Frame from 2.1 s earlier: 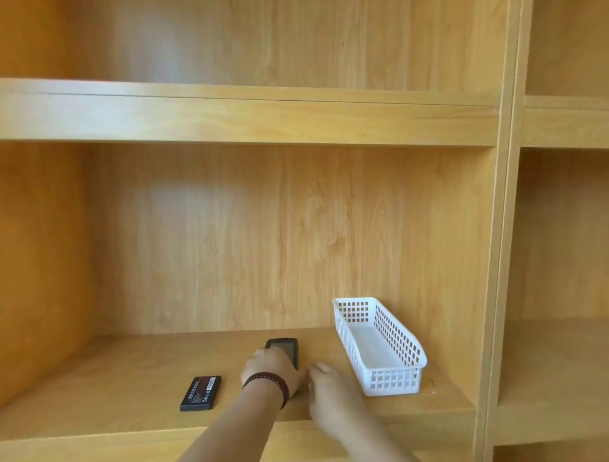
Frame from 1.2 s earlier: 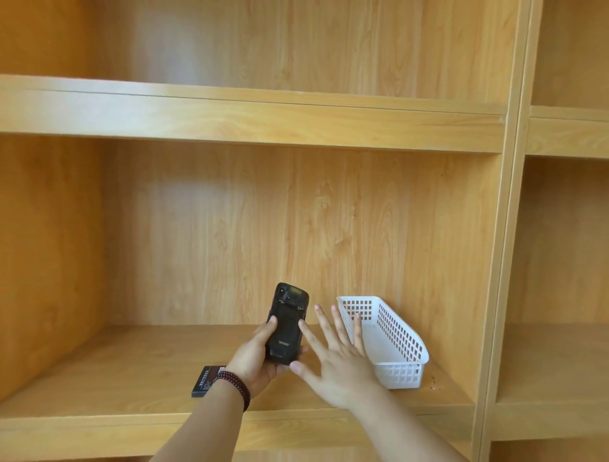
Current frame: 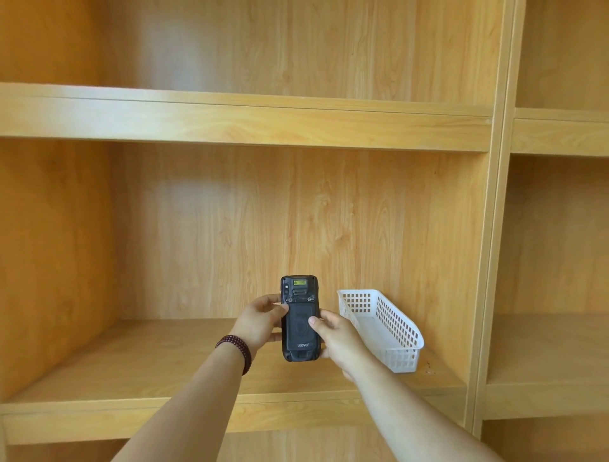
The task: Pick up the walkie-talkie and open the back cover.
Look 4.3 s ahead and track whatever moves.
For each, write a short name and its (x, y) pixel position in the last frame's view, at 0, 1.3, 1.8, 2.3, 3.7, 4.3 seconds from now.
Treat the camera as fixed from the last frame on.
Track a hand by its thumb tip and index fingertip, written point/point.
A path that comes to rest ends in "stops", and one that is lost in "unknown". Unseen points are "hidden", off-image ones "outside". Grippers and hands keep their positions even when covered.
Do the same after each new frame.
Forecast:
black handheld walkie-talkie: (300, 318) (297, 328) (296, 330) (295, 331) (298, 326) (298, 324)
black back cover: (301, 328) (298, 337) (297, 339) (295, 340) (298, 335) (299, 333)
left hand: (286, 305)/(290, 302) (285, 297)/(288, 286) (284, 297)/(288, 286) (282, 297)/(285, 285) (282, 295)/(284, 282) (282, 293)/(284, 281)
right hand: (310, 317)/(302, 313) (313, 304)/(312, 304) (319, 311)/(319, 306) (313, 311)/(315, 310) (307, 308)/(306, 303) (307, 303)/(307, 304)

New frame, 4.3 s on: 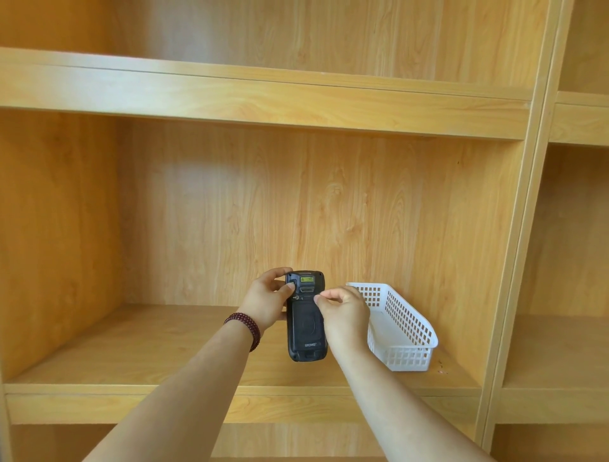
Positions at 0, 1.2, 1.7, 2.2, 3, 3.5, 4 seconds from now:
left hand: (291, 284)/(293, 271) (294, 283)/(295, 268) (289, 284)/(291, 270) (288, 280)/(292, 268) (294, 289)/(299, 259) stops
right hand: (317, 295)/(317, 296) (320, 291)/(317, 293) (311, 298)/(307, 304) (295, 311)/(325, 265) (306, 307)/(307, 289) stops

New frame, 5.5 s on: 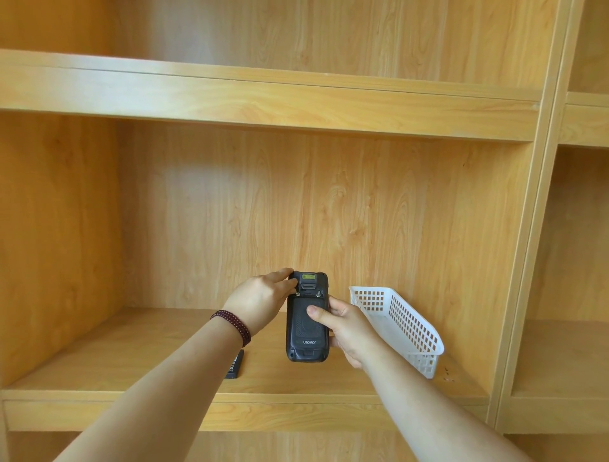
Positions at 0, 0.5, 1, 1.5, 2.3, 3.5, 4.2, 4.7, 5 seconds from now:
left hand: (282, 301)/(289, 289) (285, 283)/(288, 279) (286, 284)/(287, 285) (289, 289)/(291, 290) (288, 288)/(287, 287) (300, 294)/(299, 279) (285, 281)/(289, 267) (282, 281)/(287, 268) (284, 283)/(290, 273)
right hand: (307, 308)/(302, 298) (304, 306)/(300, 299) (304, 310)/(298, 301) (306, 310)/(301, 302) (303, 310)/(298, 302) (307, 310)/(304, 295) (306, 302)/(307, 288) (304, 305)/(305, 286) (301, 311)/(303, 293)

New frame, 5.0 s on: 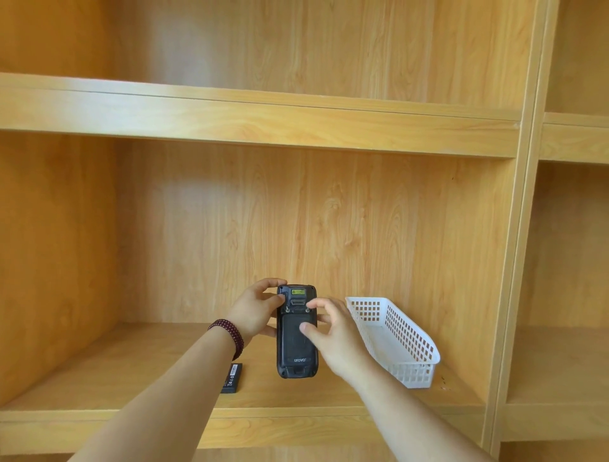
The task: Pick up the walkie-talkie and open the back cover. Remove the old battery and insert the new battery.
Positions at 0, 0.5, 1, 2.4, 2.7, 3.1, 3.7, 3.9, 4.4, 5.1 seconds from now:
black handheld walkie-talkie: (297, 331) (300, 325) (298, 325) (293, 323) (299, 324) (297, 325) (297, 328) (299, 329) (297, 322) (298, 318)
black back cover: (298, 340) (299, 330) (299, 329) (329, 370) hidden hidden hidden hidden hidden (343, 369)
right hand: (300, 323)/(302, 305) (281, 328)/(301, 303) (282, 330)/(304, 303) (328, 322)/(329, 319) (292, 328)/(297, 305) (285, 339)/(295, 304) (301, 364)/(294, 337) (302, 371)/(288, 343) (300, 359)/(289, 336) (286, 336)/(301, 320)

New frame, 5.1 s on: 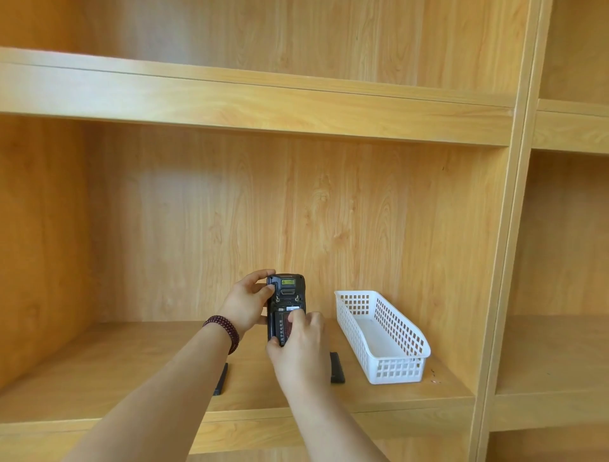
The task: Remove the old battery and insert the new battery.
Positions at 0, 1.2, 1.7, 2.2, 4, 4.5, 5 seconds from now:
black handheld walkie-talkie: (285, 314) (293, 322) (296, 324) (292, 316) (281, 332) (279, 326) (284, 319)
black battery with red and white label: (285, 331) (367, 330) (378, 345) hidden (374, 341) stops
black battery with red and white label: (221, 380) (221, 380) (221, 380) (221, 380) (212, 383) (237, 311) (282, 327)
left hand: (270, 286)/(275, 273) (276, 290)/(280, 278) (279, 292)/(282, 280) (275, 284)/(280, 271) (225, 393)/(205, 375) (244, 316)/(239, 313) (290, 348)/(283, 335)
right hand: (274, 334)/(289, 316) (366, 329)/(368, 331) (369, 340)/(371, 341) (305, 287)/(292, 293) (292, 302)/(286, 307) (292, 297)/(285, 303) (296, 291)/(284, 298)

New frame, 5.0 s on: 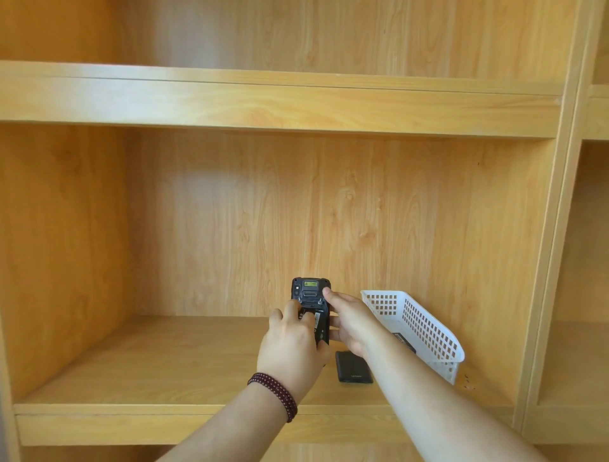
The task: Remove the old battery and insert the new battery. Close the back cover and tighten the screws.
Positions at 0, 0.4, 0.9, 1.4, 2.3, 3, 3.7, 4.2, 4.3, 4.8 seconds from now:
black handheld walkie-talkie: (311, 317) (311, 318) (317, 314) (310, 309) (310, 299) (310, 304) (303, 316) (296, 320) (297, 320) (302, 319)
black battery with red and white label: (309, 326) (309, 328) (316, 318) (310, 317) (309, 308) (310, 313) (304, 324) (296, 328) (298, 328) (303, 327)
left hand: (318, 347)/(310, 333) (329, 339)/(316, 329) (325, 322)/(321, 305) (311, 316)/(301, 313) (304, 298)/(299, 304) (304, 295)/(303, 291) (288, 280)/(294, 283) (282, 285)/(288, 286) (283, 285)/(289, 286) (290, 284)/(294, 278)
right hand: (323, 290)/(311, 297) (323, 289)/(311, 297) (328, 283)/(318, 290) (316, 287)/(308, 284) (309, 316)/(312, 272) (311, 298)/(311, 275) (309, 300)/(309, 293) (333, 360)/(356, 356) (333, 362)/(356, 355) (339, 352)/(354, 346)

